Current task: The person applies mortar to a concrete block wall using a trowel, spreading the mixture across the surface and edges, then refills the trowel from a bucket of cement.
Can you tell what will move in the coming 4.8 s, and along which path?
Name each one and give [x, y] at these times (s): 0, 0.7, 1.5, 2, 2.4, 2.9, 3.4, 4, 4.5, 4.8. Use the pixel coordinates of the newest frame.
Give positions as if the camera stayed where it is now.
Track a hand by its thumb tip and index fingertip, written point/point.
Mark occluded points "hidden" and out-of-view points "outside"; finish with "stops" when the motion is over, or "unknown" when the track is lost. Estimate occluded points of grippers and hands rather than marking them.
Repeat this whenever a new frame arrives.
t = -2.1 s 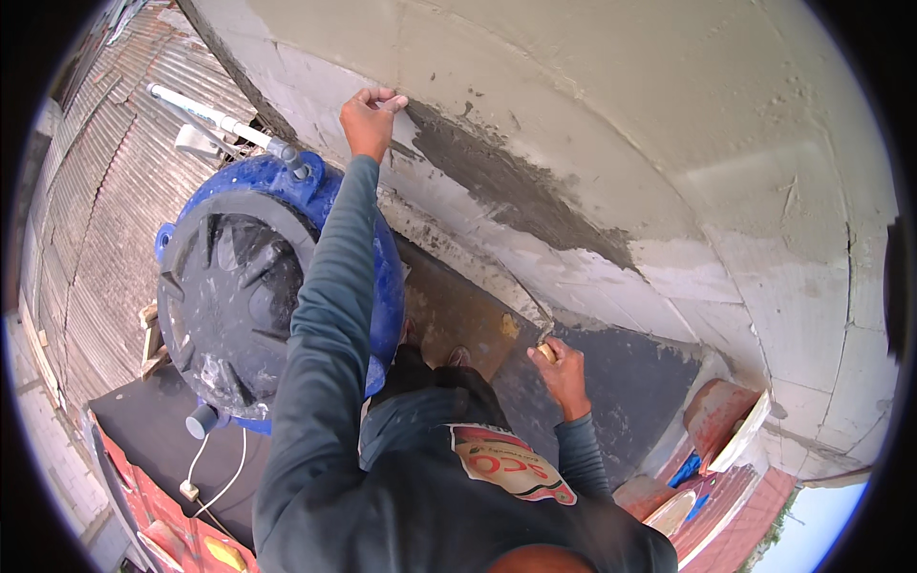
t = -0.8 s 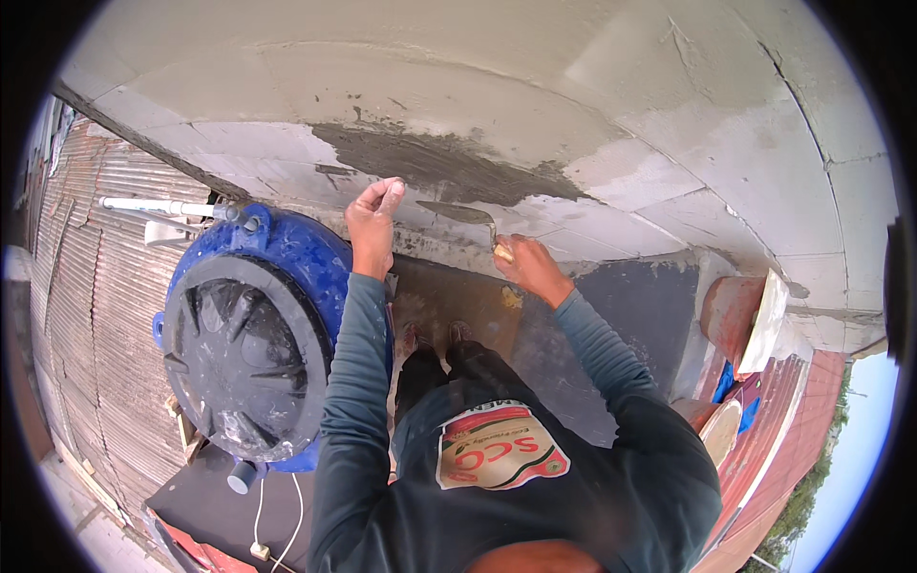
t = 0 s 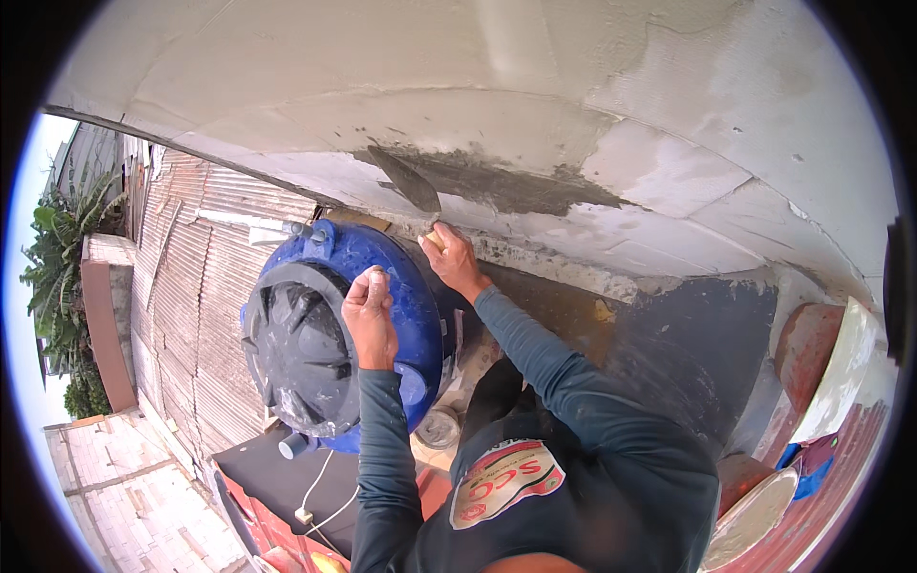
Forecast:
pointed steel trowel with wooden handle: [421, 195] [538, 206] [478, 248] [380, 188] [375, 159] [388, 177] [397, 177] [461, 192] [498, 187] [500, 213]
left hand: [376, 272]/[379, 266] [415, 242]/[418, 236] [427, 235]/[424, 229] [319, 267]/[310, 262] [310, 299]/[297, 296] [314, 288]/[304, 287] [317, 289]/[317, 292] [314, 293]/[315, 293] stops
right hand: [422, 238]/[433, 232] [539, 248]/[550, 243] [511, 270]/[506, 253] [410, 224]/[414, 204] [384, 182]/[400, 184] [397, 208]/[416, 206] [404, 212]/[423, 210] [464, 227]/[486, 234] [503, 225]/[513, 233] [504, 252]/[521, 251]

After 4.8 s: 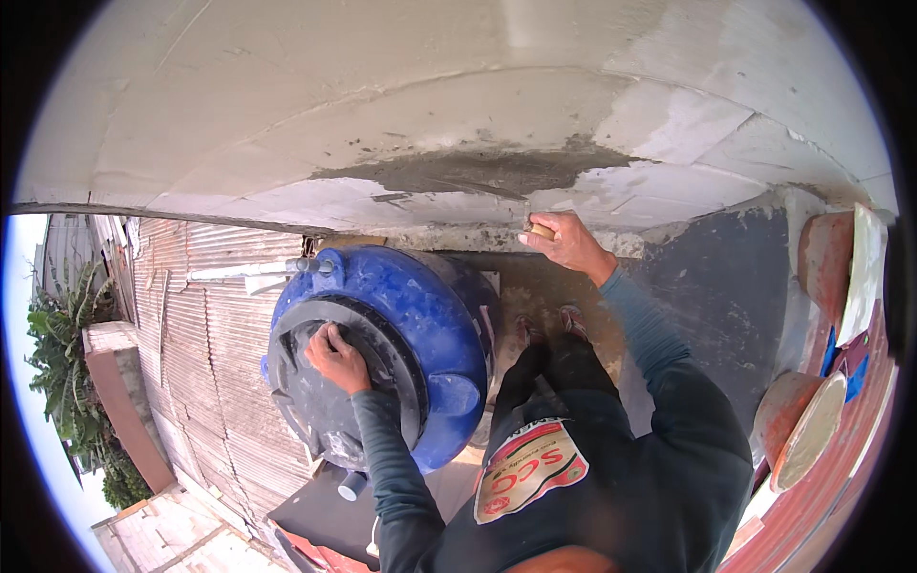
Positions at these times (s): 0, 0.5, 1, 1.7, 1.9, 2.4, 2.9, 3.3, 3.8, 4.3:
pointed steel trowel with wooden handle: [510, 199] [472, 193] [578, 189] [548, 192] [575, 190] [626, 191] [510, 203] [540, 194] [596, 195] [606, 198]
right hand: [524, 237]/[540, 232] [477, 226]/[486, 219] [578, 226]/[587, 221] [546, 225]/[560, 222] [572, 226]/[586, 228] [624, 226]/[638, 229] [515, 236]/[525, 232] [547, 223]/[560, 225] [597, 224]/[606, 221] [619, 225]/[630, 220]

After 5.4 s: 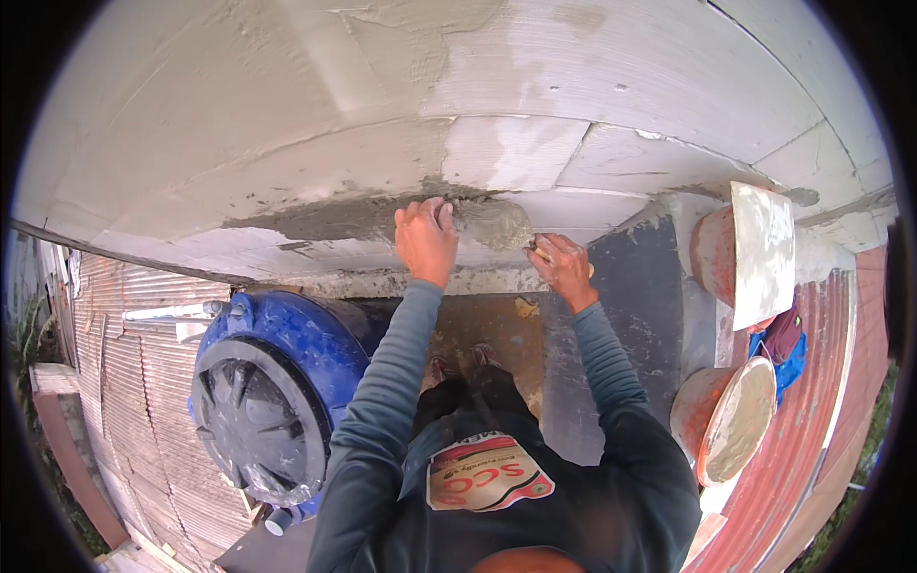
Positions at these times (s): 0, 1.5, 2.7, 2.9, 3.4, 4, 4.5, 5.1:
pointed steel trowel with wooden handle: [504, 228] [557, 247] [575, 286] [574, 284] [569, 274] [523, 236] [411, 242] [277, 242]
left hand: [447, 207]/[438, 201] [484, 221]/[477, 214] [568, 132]/[552, 129] [568, 137]/[555, 133] [457, 225]/[445, 216] [375, 385]/[367, 379] [329, 413]/[309, 411] [274, 425]/[261, 432]
right hand: [530, 250]/[536, 240] [567, 286]/[579, 277] [583, 324]/[593, 316] [583, 322]/[593, 313] [582, 311]/[592, 300] [549, 269]/[557, 254] [448, 274]/[450, 257] [307, 267]/[311, 249]

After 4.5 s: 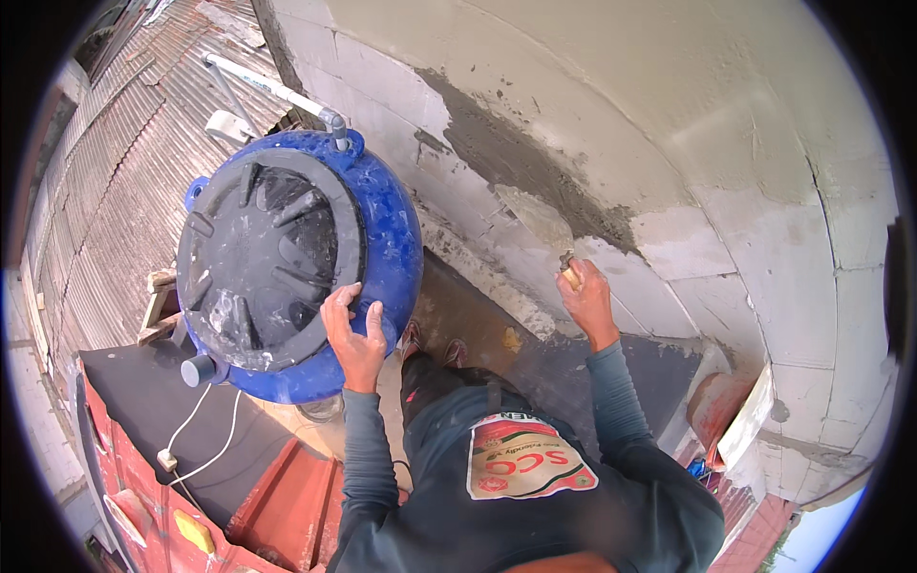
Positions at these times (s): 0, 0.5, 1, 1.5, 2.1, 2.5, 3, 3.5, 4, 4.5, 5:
pointed steel trowel with wooden handle: [550, 229] [442, 126] [441, 91] [442, 116] [458, 114] [439, 98] [453, 106] [451, 103] [471, 118] [440, 101] [435, 104]
left hand: [373, 305]/[358, 289] [295, 273]/[273, 269] [296, 282]/[275, 278] [298, 281]/[277, 275] [300, 282]/[278, 278] [295, 283]/[275, 278] [297, 280]/[276, 276] [295, 282]/[274, 277] [292, 280]/[270, 279] [283, 284]/[261, 284] [363, 131]/[346, 113]
right hand: [559, 275]/[566, 264] [451, 170]/[464, 160] [435, 117]/[445, 124] [445, 150]/[457, 158] [448, 151]/[463, 162] [429, 126]/[438, 136] [441, 145]/[451, 158] [439, 134]/[446, 149] [460, 149]/[465, 166] [429, 134]/[433, 151] [429, 141]/[435, 152]

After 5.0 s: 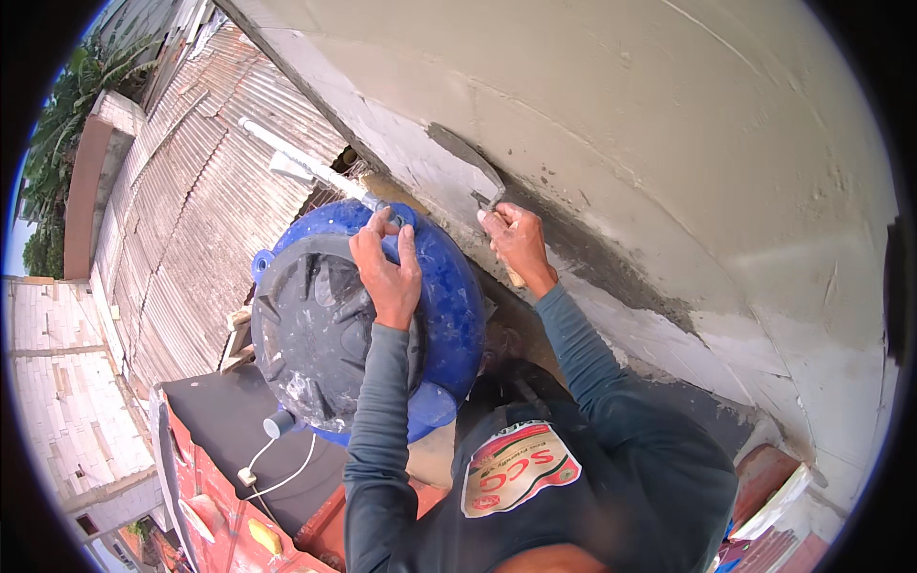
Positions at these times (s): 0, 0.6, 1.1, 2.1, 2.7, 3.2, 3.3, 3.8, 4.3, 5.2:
pointed steel trowel with wooden handle: [487, 172] [555, 282] [559, 278] [560, 291] [533, 302] [545, 280] [546, 279] [481, 167] [492, 172] [516, 197]
left hand: [408, 227]/[388, 210] [440, 140]/[434, 136] [442, 136]/[438, 135] [373, 101]/[373, 106] [390, 106]/[385, 95] [396, 112]/[387, 96] [398, 114]/[390, 99] [347, 149]/[329, 130] [337, 289]/[334, 275] [368, 376]/[366, 380]
right hand: [484, 217]/[493, 224] [546, 303]/[562, 316] [546, 302]/[561, 316] [556, 341]/[564, 351] [524, 345]/[535, 359] [537, 326]/[544, 339] [537, 327]/[548, 339] [475, 214]/[491, 218] [484, 223]/[501, 222] [506, 240]/[516, 239]

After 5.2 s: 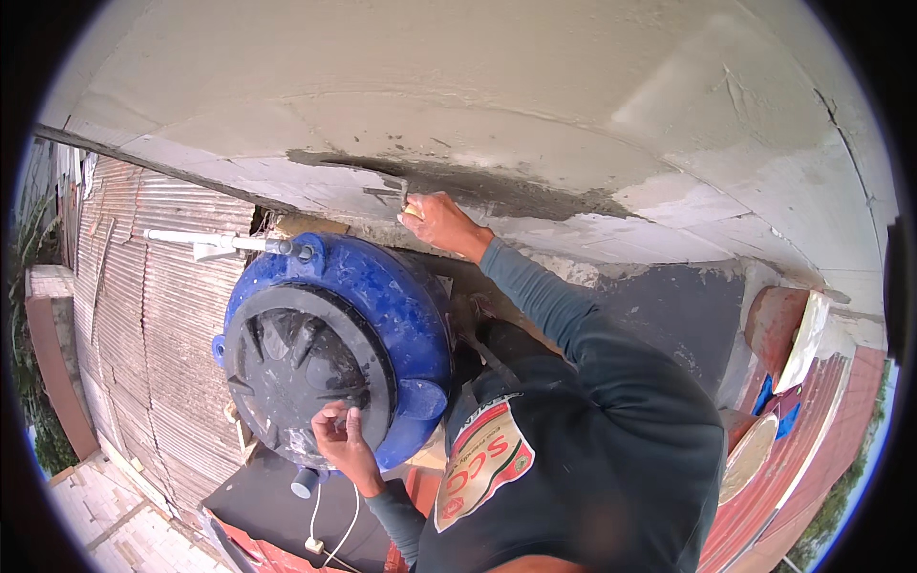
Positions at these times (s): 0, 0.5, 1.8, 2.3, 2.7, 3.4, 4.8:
pointed steel trowel with wooden handle: [393, 178] [506, 227] [513, 228] [551, 231] [544, 208] [597, 229] [492, 259]
left hand: [344, 406]/[345, 410] [380, 397]/[376, 399] [397, 414]/[391, 412] [397, 424]/[396, 426] [403, 409]/[397, 409] [414, 441]/[410, 440] [451, 484]/[442, 482]
right hand: [402, 221]/[413, 215] [514, 267]/[521, 257] [530, 261]/[540, 257] [558, 264]/[567, 256] [556, 247]/[563, 235] [607, 259]/[617, 247] [515, 288]/[517, 277]

